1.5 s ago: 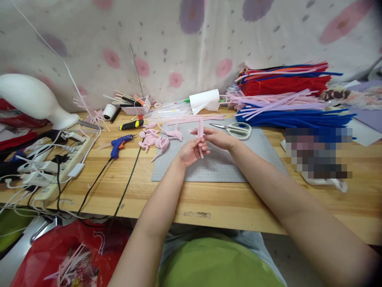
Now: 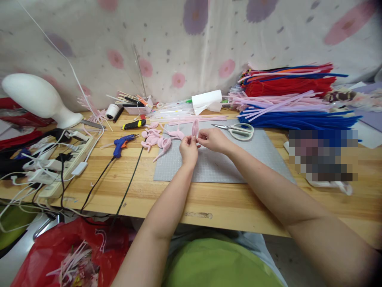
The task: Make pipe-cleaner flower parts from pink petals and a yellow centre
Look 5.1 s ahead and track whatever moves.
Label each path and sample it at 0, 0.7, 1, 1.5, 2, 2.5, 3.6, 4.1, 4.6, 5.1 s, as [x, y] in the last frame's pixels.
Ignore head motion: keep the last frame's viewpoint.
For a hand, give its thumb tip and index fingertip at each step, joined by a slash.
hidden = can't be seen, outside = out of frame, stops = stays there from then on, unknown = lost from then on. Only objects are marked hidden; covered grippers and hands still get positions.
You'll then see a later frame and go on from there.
pink pipe-cleaner petal: [195, 132] [196, 133] [197, 134] [199, 132] [196, 133] [196, 133] [203, 132] stops
left hand: [194, 135]/[195, 137] [198, 136]/[198, 138] [199, 138]/[201, 138] [200, 137]/[203, 138] [194, 135]/[196, 135] [196, 138]/[198, 137] [203, 140]/[205, 139] [206, 139]/[208, 141] [202, 138]/[206, 139] [201, 135]/[202, 140]
right hand: [198, 139]/[201, 143] [192, 134]/[196, 136] [196, 136]/[197, 137] [197, 134]/[198, 133] [199, 136]/[206, 141] [205, 136]/[207, 140] [205, 130]/[206, 131] [202, 137]/[206, 135] stops

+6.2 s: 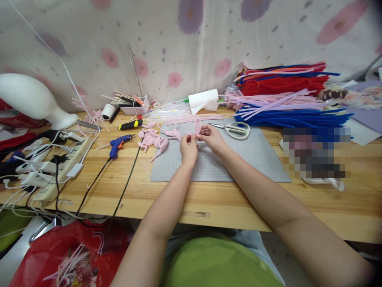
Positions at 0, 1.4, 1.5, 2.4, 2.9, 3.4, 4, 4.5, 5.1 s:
pink pipe-cleaner petal: [198, 129] [200, 132] [196, 131] [202, 127] [197, 130] [198, 130] [204, 131] stops
left hand: [194, 134]/[195, 138] [200, 138]/[202, 138] [198, 138]/[200, 138] [201, 137]/[200, 136] [197, 135]/[199, 137] [195, 137]/[196, 138] [204, 141]/[205, 140] [202, 139]/[205, 142] [201, 139]/[205, 141]
right hand: [195, 135]/[200, 130] [201, 138]/[198, 137] [200, 138]/[200, 137] [201, 134]/[202, 136] [199, 137]/[200, 139] [197, 137]/[198, 140] [199, 135]/[202, 137] [199, 136]/[202, 138] [201, 137]/[200, 136]

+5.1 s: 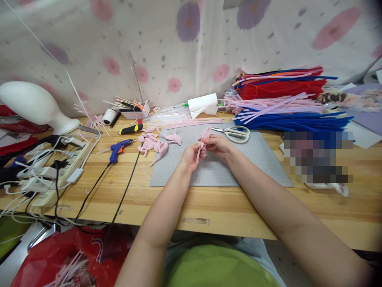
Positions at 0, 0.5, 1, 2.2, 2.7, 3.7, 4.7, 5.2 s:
pink pipe-cleaner petal: [205, 137] [205, 133] [204, 133] [204, 132] [199, 137] [201, 145] [203, 140] [199, 148]
right hand: [201, 141]/[199, 140] [201, 137]/[199, 138] [200, 139]/[197, 140] [199, 136]/[204, 141] [201, 137]/[200, 138] [201, 137]/[199, 138] [205, 131]/[199, 135] [201, 139]/[198, 140]

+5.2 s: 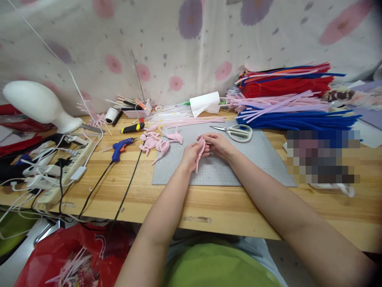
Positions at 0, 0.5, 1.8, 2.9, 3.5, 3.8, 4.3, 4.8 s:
pink pipe-cleaner petal: [201, 147] [201, 149] [204, 140] [200, 138] [201, 141] [201, 142] [202, 141] [192, 136]
left hand: [204, 141]/[206, 144] [205, 145]/[207, 146] [203, 143]/[203, 146] [199, 139]/[199, 142] [206, 139]/[204, 144] [206, 140]/[203, 145] [206, 139]/[205, 143] [194, 138]/[195, 137]
right hand: [203, 137]/[200, 139] [203, 140]/[203, 141] [204, 136]/[208, 135] [200, 137]/[201, 139] [200, 136]/[199, 136] stops

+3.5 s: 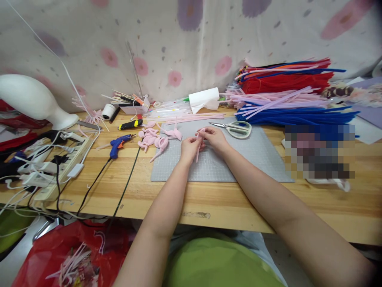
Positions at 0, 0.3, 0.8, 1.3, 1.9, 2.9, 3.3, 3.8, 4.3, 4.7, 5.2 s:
pink pipe-cleaner petal: [199, 137] [200, 138] [201, 137] [190, 132] [189, 136] [190, 135] [195, 135] [195, 133] [192, 137] [193, 137] [195, 135]
left hand: [205, 135]/[203, 140] [205, 137]/[202, 141] [205, 135]/[203, 140] [193, 134]/[194, 133] [190, 135]/[187, 136] [192, 137]/[191, 134] [196, 137]/[197, 135] [196, 136]/[196, 135] [193, 139]/[194, 139] [195, 138]/[196, 137] [196, 138]/[197, 137]
right hand: [199, 132]/[198, 132] [200, 133]/[197, 133] [202, 131]/[198, 132] [195, 137]/[196, 134] [195, 139]/[195, 141] [197, 139]/[197, 140] [201, 137]/[201, 140] [200, 136]/[201, 140] [195, 140]/[196, 142] [197, 139]/[198, 141] [198, 138]/[196, 137]

